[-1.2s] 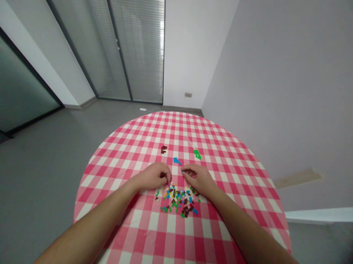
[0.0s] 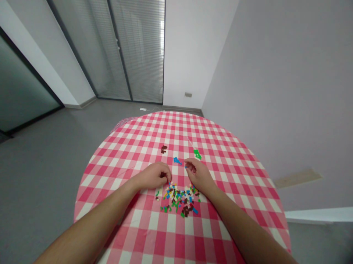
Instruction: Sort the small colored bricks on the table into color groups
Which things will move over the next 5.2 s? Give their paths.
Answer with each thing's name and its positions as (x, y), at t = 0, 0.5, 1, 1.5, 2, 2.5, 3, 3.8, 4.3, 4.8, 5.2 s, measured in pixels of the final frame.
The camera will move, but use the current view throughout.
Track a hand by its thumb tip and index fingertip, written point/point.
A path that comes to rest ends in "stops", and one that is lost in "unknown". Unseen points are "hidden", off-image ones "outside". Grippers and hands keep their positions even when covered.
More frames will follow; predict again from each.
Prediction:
small blue brick: (186, 166) (186, 167) (183, 167) (181, 165) (180, 164) (180, 164) (180, 164) hidden hidden hidden hidden
small blue brick: hidden hidden hidden hidden hidden hidden hidden (170, 184) (170, 185) (183, 172) (185, 174)
right hand: (189, 168)/(183, 162) (190, 170)/(184, 164) (187, 169)/(182, 164) (187, 171)/(180, 169) (187, 173)/(178, 172) (187, 174)/(180, 174) (184, 175)/(177, 175) (180, 183)/(174, 185) (175, 188)/(171, 188) (186, 174)/(183, 175) (188, 175)/(186, 175)

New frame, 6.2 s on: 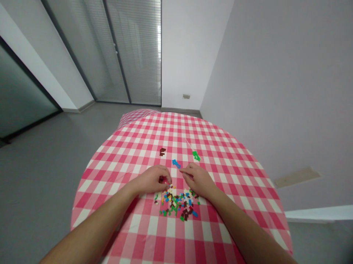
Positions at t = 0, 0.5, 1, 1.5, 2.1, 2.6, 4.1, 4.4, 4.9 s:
left hand: (166, 186)/(171, 186) (168, 184)/(168, 183) (159, 186)/(163, 188) (158, 183)/(161, 185) (155, 178)/(159, 180) (155, 179)/(159, 180) (162, 183)/(164, 185) (163, 180)/(166, 182) (166, 183)/(167, 185)
right hand: (184, 174)/(179, 172) (176, 181)/(173, 182) (173, 181)/(169, 182) (174, 180)/(173, 184) (185, 170)/(182, 171) (185, 173)/(181, 173) (185, 173)/(180, 169) stops

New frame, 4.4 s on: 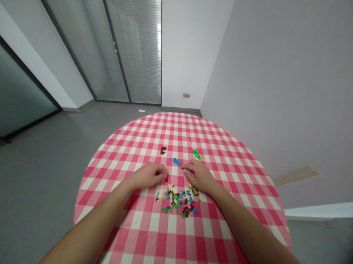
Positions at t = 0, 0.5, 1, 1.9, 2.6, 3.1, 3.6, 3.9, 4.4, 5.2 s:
small brown brick: (167, 180) (168, 181) (160, 160) (161, 163) (159, 162) (159, 159) (160, 157) (160, 154) (162, 154) hidden
left hand: (164, 178)/(167, 180) (167, 181)/(168, 183) (159, 161)/(160, 162) (158, 165)/(161, 165) (160, 165)/(157, 165) (156, 161)/(160, 158) (154, 163)/(160, 157) (153, 163)/(159, 152) (154, 164)/(159, 152) (155, 166)/(161, 164)
right hand: (186, 171)/(181, 167) (186, 172)/(181, 168) (186, 172)/(181, 168) (186, 171)/(182, 170) (187, 171)/(183, 172) (187, 171)/(183, 172) (187, 171)/(183, 172) (187, 171)/(183, 172) (187, 171)/(183, 172) (178, 181)/(174, 183)

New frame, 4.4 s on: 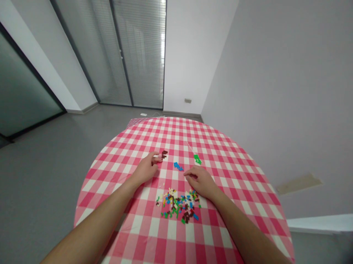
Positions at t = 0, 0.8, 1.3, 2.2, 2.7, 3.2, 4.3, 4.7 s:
small brown brick: hidden hidden (173, 190) (184, 176) (179, 179) (179, 181) (167, 168) (164, 162)
left hand: (155, 168)/(160, 155) (155, 169)/(161, 168) (162, 190)/(169, 192) (176, 179)/(177, 180) (177, 181)/(179, 183) (176, 181)/(178, 185) (163, 169)/(168, 168) (162, 168)/(167, 167)
right hand: (187, 175)/(184, 176) (178, 185)/(175, 188) (174, 192)/(172, 193) (186, 177)/(186, 178) (183, 182)/(184, 186) (181, 182)/(183, 187) (184, 179)/(181, 180) (184, 179)/(182, 180)

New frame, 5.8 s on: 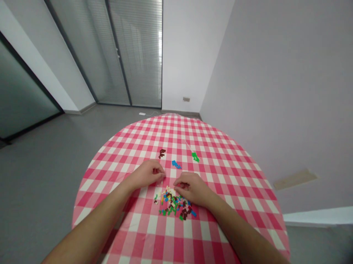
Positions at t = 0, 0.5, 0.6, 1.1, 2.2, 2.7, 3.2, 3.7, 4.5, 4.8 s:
small blue brick: hidden hidden hidden hidden hidden (166, 200) (186, 169) (184, 169) (178, 167) (176, 167)
left hand: (162, 174)/(164, 178) (160, 182)/(162, 186) (160, 183)/(162, 187) (159, 182)/(162, 186) (160, 182)/(162, 185) (159, 181)/(161, 185) (159, 182)/(160, 186) (161, 182)/(162, 184) (163, 193)/(166, 191) (162, 198)/(165, 200)
right hand: (177, 187)/(174, 188) (168, 203)/(166, 206) (169, 203)/(167, 205) (166, 204)/(169, 201) (170, 186)/(171, 188) (167, 203)/(166, 205) (188, 170)/(185, 170) (188, 171)/(184, 173) (183, 174)/(176, 171) (189, 180)/(185, 182)

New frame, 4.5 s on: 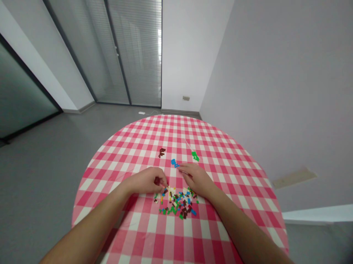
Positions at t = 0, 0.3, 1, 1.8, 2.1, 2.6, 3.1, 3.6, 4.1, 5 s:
small blue brick: (163, 194) (164, 194) (167, 189) (168, 176) hidden hidden hidden (169, 175) (167, 176) (168, 171)
small blue brick: hidden hidden hidden hidden hidden (184, 198) (182, 172) (180, 169) (178, 166) (177, 165)
left hand: (163, 191)/(166, 190) (162, 197)/(165, 199) (166, 189)/(166, 192) (166, 176)/(168, 179) (166, 176)/(167, 180) (166, 176)/(168, 180) (167, 176)/(170, 180) (167, 175)/(171, 178) (165, 176)/(165, 175) (161, 175)/(170, 175)
right hand: (183, 173)/(176, 170) (189, 179)/(185, 181) (200, 202)/(201, 207) (194, 181)/(192, 184) (198, 197)/(188, 203) (190, 198)/(185, 200) (184, 173)/(181, 171) (186, 175)/(178, 173) (183, 171)/(177, 170) (181, 171)/(178, 170)

